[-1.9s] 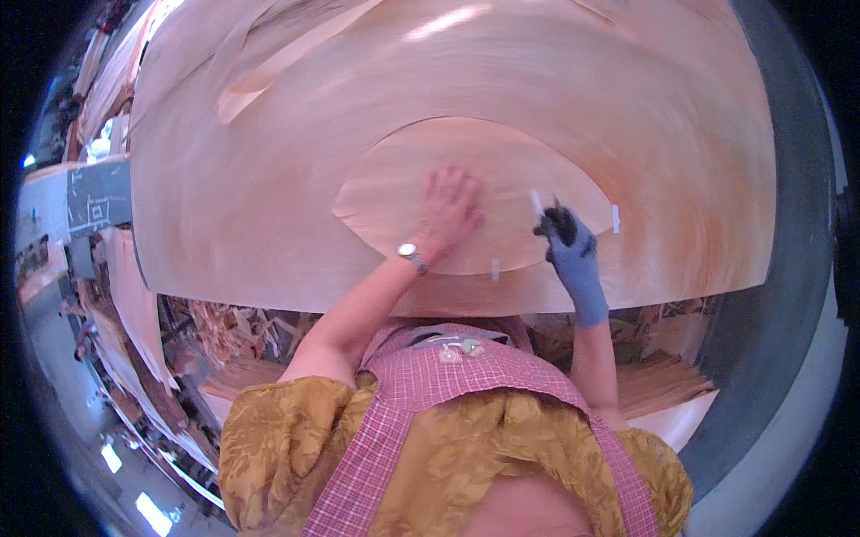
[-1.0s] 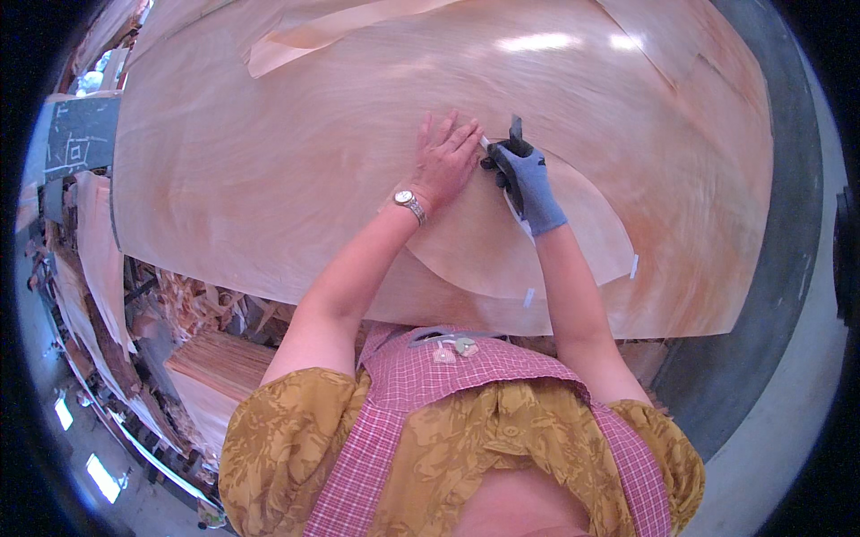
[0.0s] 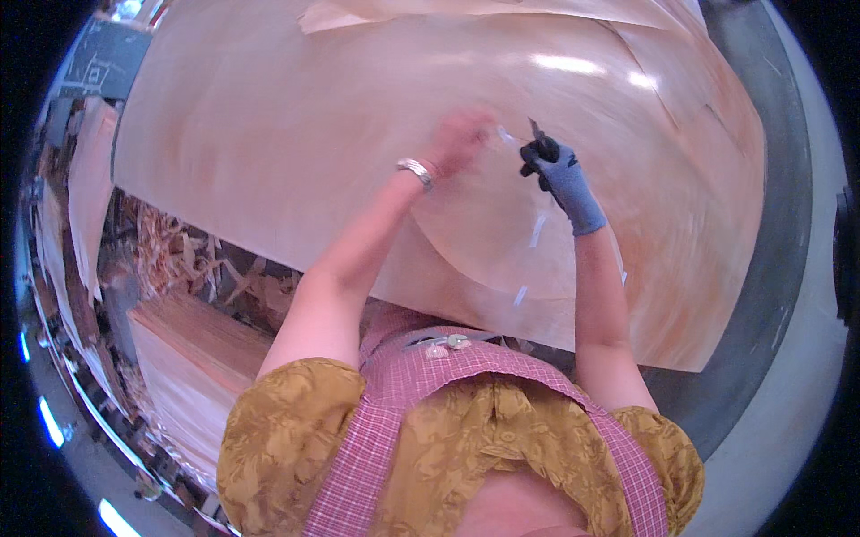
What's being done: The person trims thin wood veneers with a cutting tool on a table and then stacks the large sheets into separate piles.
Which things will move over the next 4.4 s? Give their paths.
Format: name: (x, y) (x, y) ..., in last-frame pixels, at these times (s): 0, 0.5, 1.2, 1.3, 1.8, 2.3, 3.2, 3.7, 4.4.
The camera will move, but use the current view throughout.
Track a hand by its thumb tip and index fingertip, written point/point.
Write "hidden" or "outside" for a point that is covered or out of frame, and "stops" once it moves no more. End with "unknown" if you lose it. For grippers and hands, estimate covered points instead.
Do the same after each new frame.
metal cutting knife: (539, 136) (435, 163) (429, 247) (552, 227) (647, 284) (624, 369) (569, 152) (533, 189) (626, 65)
large veneer sheet: (484, 134) (484, 134) (484, 134) (484, 134) (494, 134) (469, 192) (447, 157) (410, 150) (410, 150)
veneer offcut with oval hole: (457, 11) (457, 11) (457, 11) (457, 11) (457, 11) (457, 11) (574, 18) (566, 6) outside
long thin bamboo stick: hidden hidden hidden outside outside outside (463, 98) (413, 176) (413, 176)
white paper tape strip: (539, 226) (483, 233) (374, 298) (382, 273) (338, 246) (340, 392) (292, 100) (321, 102) (319, 78)
left hand: (475, 133)/(476, 113) (430, 210)/(418, 176) (419, 134)/(404, 102) (410, 129)/(396, 95) (386, 128)/(373, 97) (398, 271)/(381, 236) outside (420, 26)/outside (422, 0)/outside
right hand: (527, 155)/(525, 156) (434, 180)/(451, 171) (447, 265)/(447, 248) (553, 240)/(554, 224) (642, 287)/(653, 279) (622, 365)/(633, 358) (571, 156)/(571, 140) (538, 188)/(541, 165) (629, 70)/(632, 66)

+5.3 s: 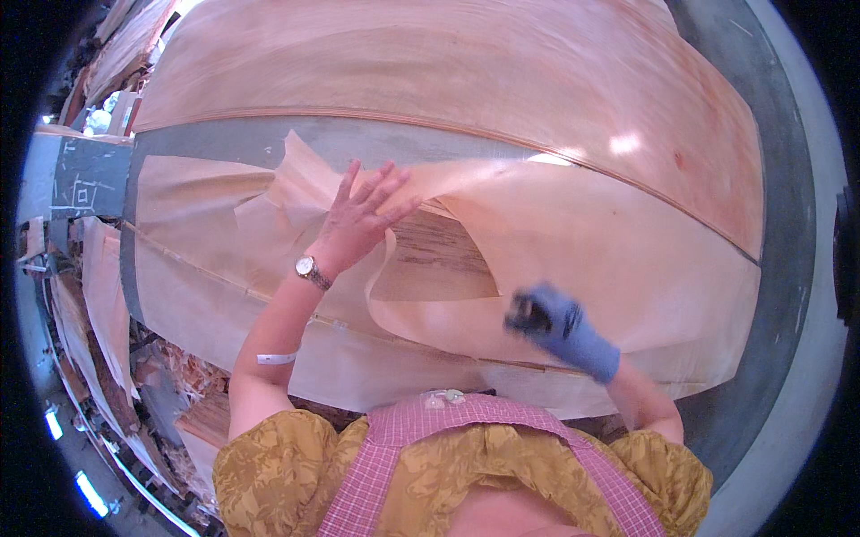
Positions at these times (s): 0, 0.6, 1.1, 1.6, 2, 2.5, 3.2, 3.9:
metal cutting knife: (519, 315) (613, 210) (642, 248) (590, 188) (579, 202) (559, 269) (558, 260) (562, 245)
veneer offcut with oval hole: (511, 248) (510, 259) (506, 279) (489, 256) (477, 246) (482, 252) (462, 245) (436, 245)
white paper tape strip: (277, 358) (256, 378) (261, 401) (251, 274) (222, 239) (246, 236) (235, 242) (245, 248)
left hand: (382, 221)/(415, 191) (384, 279)/(391, 234) (361, 258)/(347, 246) (331, 176)/(317, 173) (313, 144)/(301, 150) (325, 152)/(309, 154) (302, 164)/(291, 156) (311, 160)/(296, 149)
right hand: (518, 324)/(526, 300) (606, 217)/(619, 205) (635, 246)/(635, 240) (594, 196)/(597, 186) (577, 208)/(582, 186) (565, 269)/(565, 240) (565, 259)/(562, 232) (568, 250)/(569, 231)

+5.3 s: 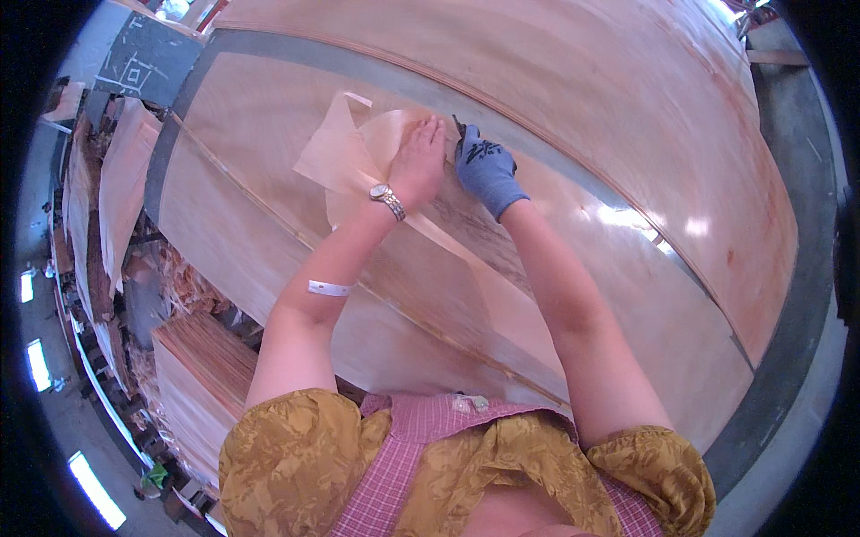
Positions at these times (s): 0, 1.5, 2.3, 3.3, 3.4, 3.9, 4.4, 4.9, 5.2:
metal cutting knife: (460, 130) (635, 216) (573, 331) (520, 276) (522, 275) (508, 237) (593, 299) (626, 248) (612, 245)
veneer offcut with oval hole: (511, 282) (548, 310) (546, 355) (538, 358) stops
white paper tape strip: (329, 289) (378, 314) (414, 239) (455, 263) (433, 240) (456, 279) (558, 309) (602, 229) (591, 240)
left hand: (437, 150)/(440, 122) (502, 198)/(499, 152) (514, 167)/(497, 153) (523, 158)/(490, 149) (523, 158)/(489, 149) (521, 155)/(488, 145) (512, 175)/(499, 149) (570, 232)/(588, 203) (573, 250)/(591, 225)
right hand: (464, 147)/(472, 140) (643, 225)/(643, 219) (567, 333)/(564, 314) (508, 303)/(502, 289) (511, 300)/(506, 286) (473, 275)/(469, 252) (577, 322)/(572, 326) (609, 251)/(601, 250) (595, 252)/(593, 255)

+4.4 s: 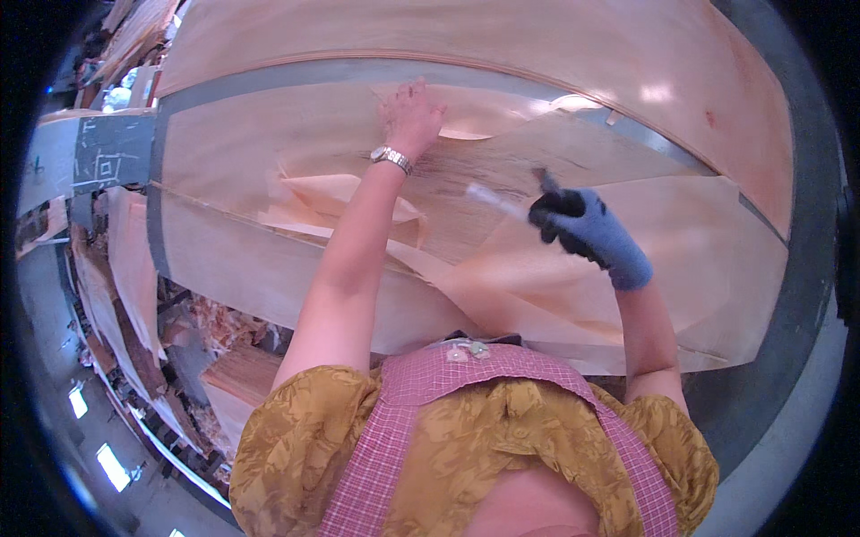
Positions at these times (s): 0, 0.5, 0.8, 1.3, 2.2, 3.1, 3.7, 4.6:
metal cutting knife: (548, 187) (583, 134) (573, 139) (489, 69) (467, 102) (538, 313) (494, 464) (239, 324)
veneer offcut with oval hole: (551, 275) (551, 275) (551, 275) (551, 275) (551, 275) (541, 271) (522, 411) (241, 324)
long thin bamboo stick: (419, 275) (419, 275) (419, 275) (419, 275) (419, 275) (419, 275) (419, 275) (315, 247)
half-oval veneer patch: (464, 113) (456, 110) (453, 111) (447, 109) (442, 114) stops
white paper tape strip: (500, 201) (541, 119) (542, 138) (452, 81) (435, 123) (443, 143) (443, 143) hidden
left hand: (445, 107)/(427, 89) (520, 138)/(526, 104) (532, 155)/(540, 124) (462, 130)/(455, 109) (412, 120)/(407, 98) (412, 270)/(419, 255) (390, 453)/(413, 450) (235, 237)/(241, 241)
right hand: (539, 214)/(538, 221) (565, 142)/(559, 144) (557, 150)/(558, 155) (479, 89)/(476, 88) (450, 120)/(459, 127) (532, 321)/(544, 312) (491, 473)/(494, 466) (234, 323)/(241, 314)

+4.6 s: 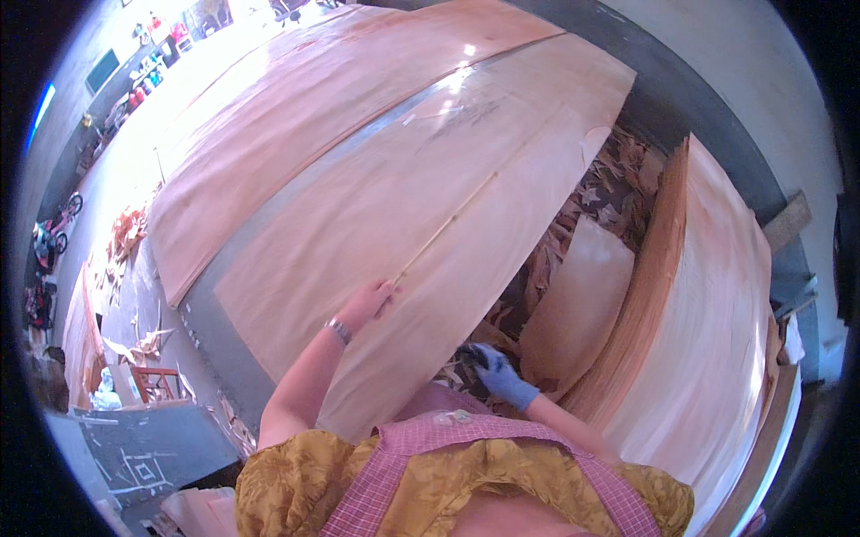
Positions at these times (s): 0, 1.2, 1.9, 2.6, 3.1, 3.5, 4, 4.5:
metal cutting knife: (473, 354) (346, 417) (344, 452) (370, 454) outside outside outside outside
large veneer sheet: (437, 228) (409, 231) (400, 271) (497, 323) (542, 422) (602, 468) (643, 491) (629, 511)
long thin bamboo stick: (450, 222) (401, 271) (442, 269) (439, 277) (612, 477) outside outside outside
left hand: (390, 284)/(396, 292) (263, 283)/(244, 256) (410, 343)/(423, 318) (504, 456)/(515, 435) (459, 459)/(470, 450) (392, 461)/(386, 458) (441, 486)/(442, 472) (418, 500)/(419, 494)
right hand: (468, 361)/(464, 345) (336, 418)/(333, 408) (339, 449)/(341, 445) (356, 450)/(390, 450) outside outside outside outside

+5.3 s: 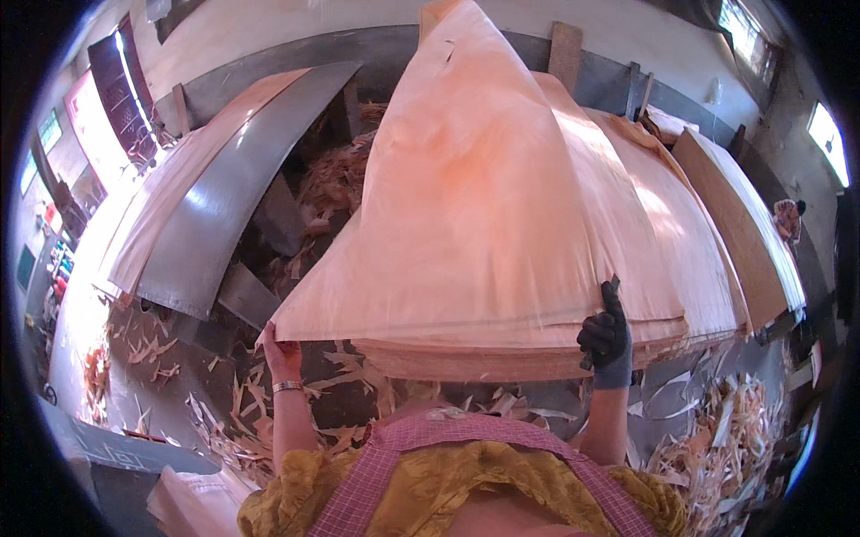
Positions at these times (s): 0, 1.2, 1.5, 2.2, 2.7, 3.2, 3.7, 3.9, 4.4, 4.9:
metal cutting knife: (611, 291) (650, 253) (641, 284) (617, 308) (622, 313) (621, 316) (614, 319) (619, 322) hidden hidden
large veneer sheet: (464, 188) (507, 163) (519, 172) (508, 207) (511, 231) (506, 250) (523, 241) (528, 232) (539, 196) (539, 203)
long thin bamboo stick: hidden hidden hidden hidden hidden hidden hidden hidden (640, 343) (686, 331)
left hand: (268, 323)/(276, 318) (389, 272)/(392, 278) (393, 301)/(397, 307) (394, 305)/(403, 314) (403, 318)/(403, 322) (393, 330)/(394, 332) (382, 323)/(385, 332) (385, 321)/(386, 327) (470, 324)/(456, 302) (466, 324)/(454, 307)
right hand: (612, 303)/(604, 281) (639, 252)/(642, 261) (633, 283)/(632, 284) (613, 304)/(615, 303) (616, 313)/(625, 306) (614, 318)/(622, 311) (609, 317)/(619, 312) (613, 320)/(631, 314) (639, 363)/(642, 368) (682, 411)/(683, 416)

